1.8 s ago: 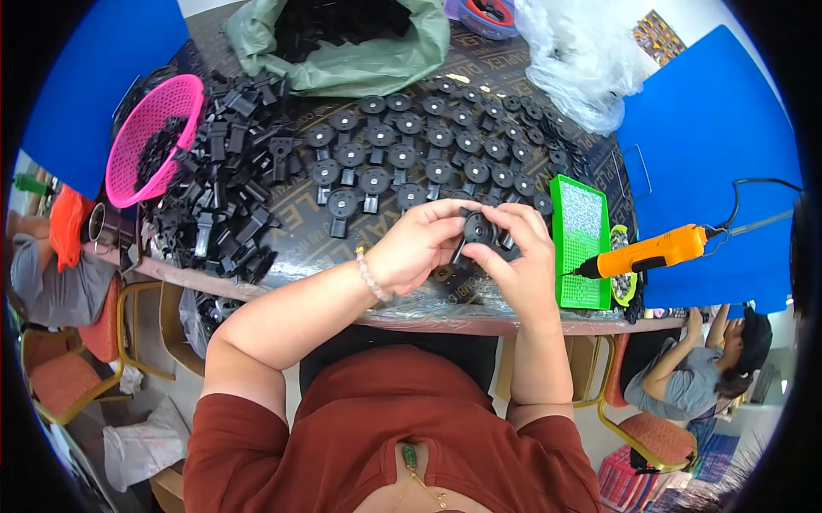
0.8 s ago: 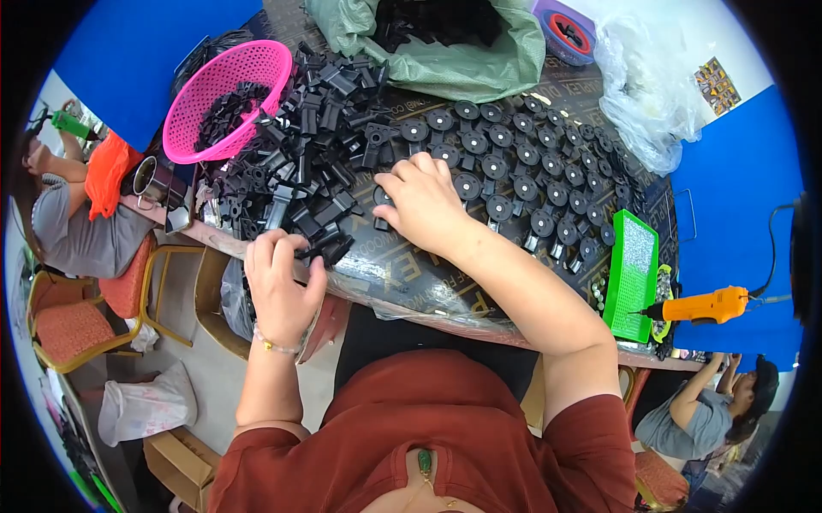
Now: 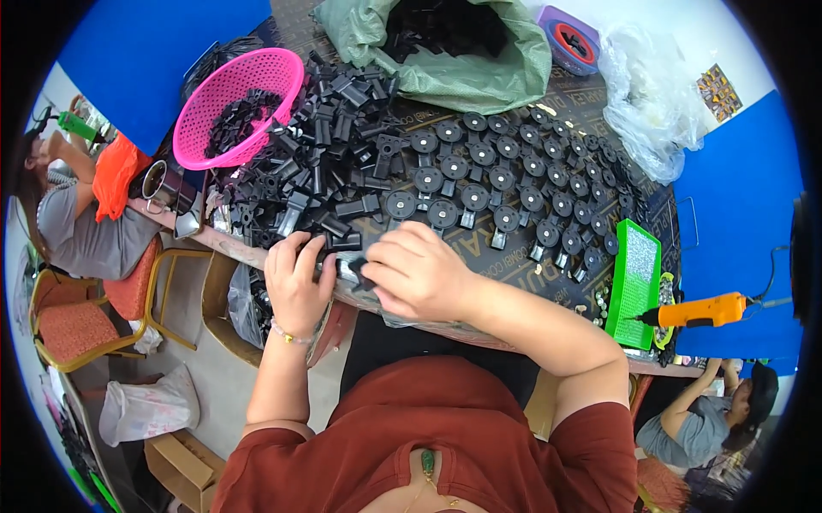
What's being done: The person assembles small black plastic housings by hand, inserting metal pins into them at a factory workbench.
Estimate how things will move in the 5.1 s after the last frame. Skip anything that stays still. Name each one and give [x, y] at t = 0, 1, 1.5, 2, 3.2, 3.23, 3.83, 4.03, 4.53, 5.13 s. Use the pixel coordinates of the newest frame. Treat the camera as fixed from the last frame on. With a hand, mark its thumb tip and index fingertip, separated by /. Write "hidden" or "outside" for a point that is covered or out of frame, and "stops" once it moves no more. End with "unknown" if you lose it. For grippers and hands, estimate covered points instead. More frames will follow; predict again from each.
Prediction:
black plastic housing: [361, 271] [554, 234] [551, 247] [547, 251] [548, 240] [546, 243] [482, 298] [475, 296] [464, 254] [463, 240]
black plastic housing: hidden [342, 245] [342, 245] [342, 245] [342, 245] [342, 245] [342, 245] [342, 245] [359, 245] [383, 244]
round black plastic cap: hidden hidden hidden hidden [551, 304] [552, 303] [487, 291] [480, 290] [468, 248] [467, 235]
small metal pin: hidden hidden [564, 247] hidden [551, 234] [547, 237] hidden hidden hidden hidden
left hand: [327, 257]/[320, 239] [552, 232]/[564, 209] [553, 249]/[565, 231] [556, 246]/[562, 236] [545, 236]/[557, 213] [541, 240]/[552, 214] [471, 303]/[482, 265] [469, 298]/[475, 258] [360, 265]/[367, 253] [365, 255]/[392, 223]
right hand: [385, 288]/[374, 270] [590, 297]/[593, 299] [577, 249]/[575, 249] [646, 209]/[647, 200] [543, 325]/[555, 295] [542, 330]/[552, 294] [480, 312]/[494, 273] [473, 314]/[485, 273] [456, 264]/[467, 230] [596, 295]/[597, 286]

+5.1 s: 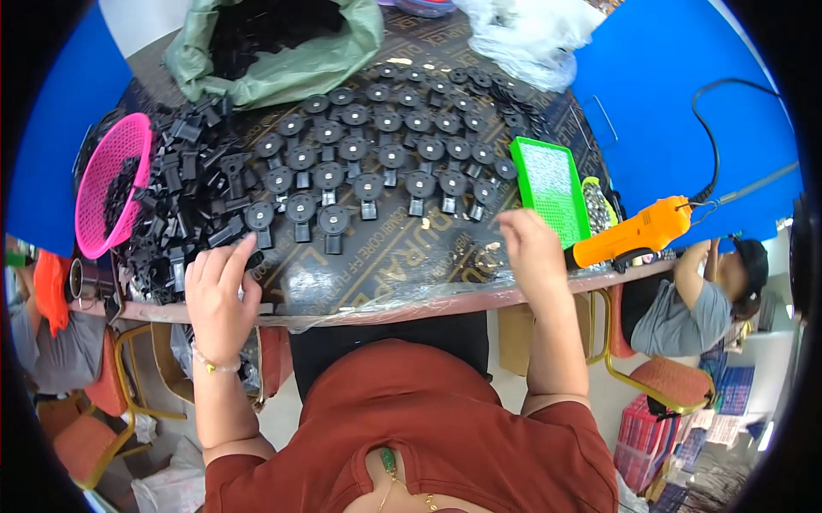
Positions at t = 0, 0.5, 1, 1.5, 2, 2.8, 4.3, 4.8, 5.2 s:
black plastic housing: [252, 260] [442, 157] [448, 213] [438, 211] [426, 207] [430, 193] [389, 267] [353, 282] [283, 277]
round black plastic cap: hidden hidden hidden hidden hidden [489, 249] [394, 253] [354, 275] [279, 270]
small metal pin: hidden hidden [474, 221] [442, 206] [438, 198] [431, 185] hidden hidden hidden
left hand: [243, 276]/[251, 237] [425, 167]/[416, 156] [447, 229]/[452, 195] [445, 215]/[446, 194] [434, 197]/[439, 187] [424, 184]/[431, 166] [376, 263]/[381, 235] [339, 280]/[343, 244] [232, 276]/[228, 252]
right hand: [505, 228]/[502, 219] [511, 260]/[509, 249] [480, 219]/[489, 196] [521, 154]/[521, 139] [501, 118]/[518, 115] [486, 267]/[490, 235] [396, 276]/[403, 254] [358, 302]/[351, 261] [285, 289]/[269, 255]

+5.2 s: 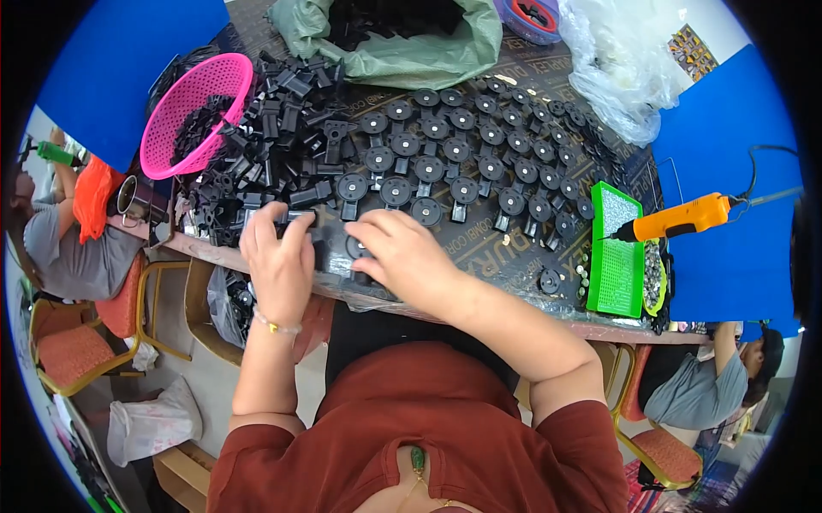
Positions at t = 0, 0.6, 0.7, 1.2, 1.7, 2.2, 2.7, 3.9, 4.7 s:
black plastic housing: [360, 254] [329, 241] stops
black plastic housing: hidden hidden hidden [472, 208] [524, 259] [513, 257] [514, 256] [521, 250] [510, 256]
round black plastic cap: [358, 246] [329, 234] stops
round black plastic cap: [548, 280] [548, 280] [548, 280] [548, 280] [548, 280] [548, 280] [550, 263] [525, 248] [513, 252]
small metal pin: hidden hidden hidden hidden [546, 269] [532, 260] [518, 251] hidden hidden
left hand: [304, 239]/[308, 215] [286, 218]/[290, 202] [287, 210]/[289, 193] [459, 219]/[480, 166] [514, 270]/[528, 241] [516, 256]/[523, 239] [512, 246]/[520, 237] [510, 227]/[518, 230] [480, 270]/[478, 217]
right hand: [357, 266]/[352, 229] [530, 236]/[535, 223] [566, 261]/[567, 252] [582, 297]/[585, 297] [553, 274]/[555, 271] [558, 276]/[567, 253] [533, 272]/[558, 249] [510, 253]/[536, 243] [505, 268]/[518, 236]

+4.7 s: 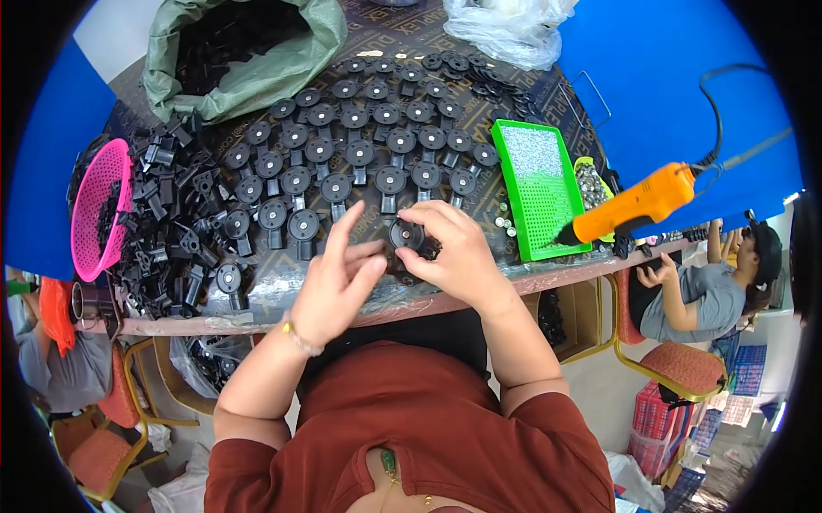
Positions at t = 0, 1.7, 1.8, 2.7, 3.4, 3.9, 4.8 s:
black plastic housing: [405, 239] [346, 235] [346, 235] hidden hidden hidden hidden
black plastic housing: hidden [150, 267] [153, 270] [352, 195] [360, 202] stops
round black plastic cap: [406, 233] [345, 228] [345, 228] hidden hidden hidden hidden
round black plastic cap: hidden hidden hidden [535, 284] [446, 262] stops
left hand: [377, 264]/[360, 209] [142, 266]/[138, 230] [140, 275]/[140, 232] [357, 189]/[357, 159] [368, 199]/[371, 170] stops
right hand: [405, 252]/[405, 215] [657, 289]/[645, 279] [659, 285]/[647, 275] [538, 283]/[549, 283] [528, 249]/[536, 233] [610, 242]/[629, 225] [617, 233]/[624, 228]

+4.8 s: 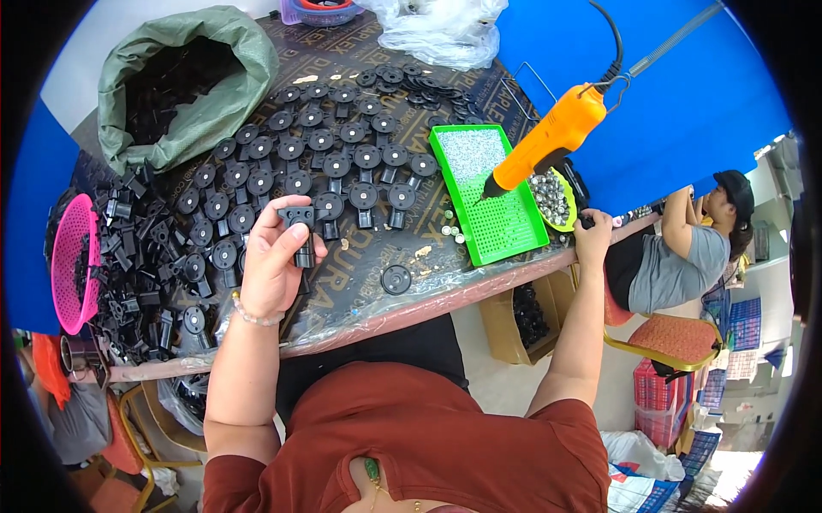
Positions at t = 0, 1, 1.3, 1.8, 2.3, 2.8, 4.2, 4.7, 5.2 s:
black plastic housing: [299, 231] [288, 223] [287, 224] [285, 210] [302, 205] [303, 214] [344, 244] [333, 248] [341, 248]
round black plastic cap: [396, 278] [396, 278] [396, 278] [396, 278] [396, 278] [396, 278] [396, 278] [399, 278] [353, 241]
bunch of small black plastic parts: [587, 222] [647, 222] hidden hidden hidden hidden hidden hidden hidden
left hand: [303, 227]/[305, 199] [288, 222]/[289, 196] [285, 221]/[288, 194] [288, 204]/[288, 183] [295, 201]/[302, 171] [302, 211]/[309, 180] [349, 249]/[360, 213] [344, 238]/[353, 221] [331, 233]/[353, 217]
right hand: [579, 220]/[585, 213] [665, 221]/[658, 211] [664, 199]/[662, 190] [608, 248]/[618, 236] [453, 236]/[453, 233] [448, 245]/[448, 246] [373, 220]/[364, 209] [394, 296]/[399, 257] [351, 262]/[359, 217]

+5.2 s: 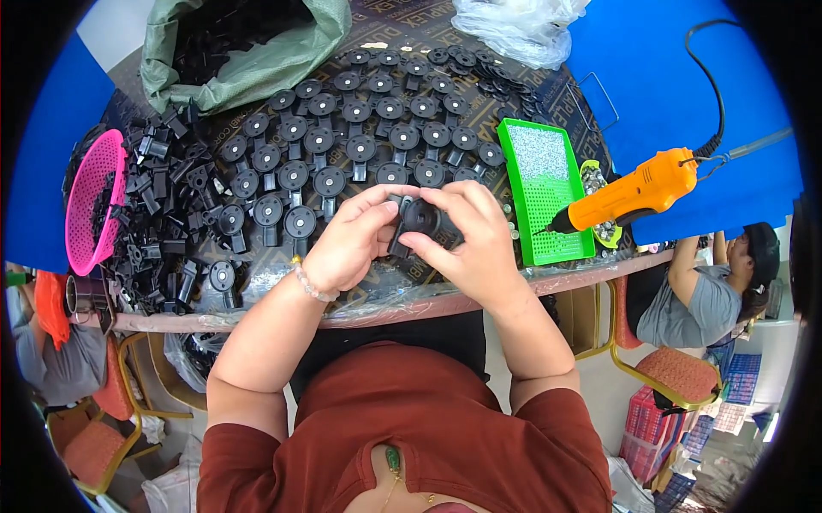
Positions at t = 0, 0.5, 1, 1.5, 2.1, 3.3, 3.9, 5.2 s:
black plastic housing: [410, 223] [418, 206] [388, 228] [389, 236] stops
black plastic housing: hidden hidden hidden hidden [354, 174] [397, 199] [401, 188] [416, 199]
round black plastic cap: [420, 218] [423, 200] [398, 219] [398, 221] [398, 221] hidden hidden hidden
round black plastic cap: hidden hidden hidden hidden hidden hidden [505, 89] [424, 186]
left hand: [392, 205]/[416, 193] [359, 203]/[369, 160] [214, 276]/[212, 255] [193, 285]/[186, 260] [367, 214]/[352, 139] [406, 190]/[408, 172] [390, 176]/[401, 160] [403, 182]/[421, 166]
right hand: [412, 239]/[429, 195] [413, 223]/[427, 180] [395, 241]/[401, 201] [462, 230]/[466, 207] [489, 235]/[490, 231] [532, 112]/[529, 103] [494, 98]/[507, 85] [433, 214]/[421, 149]

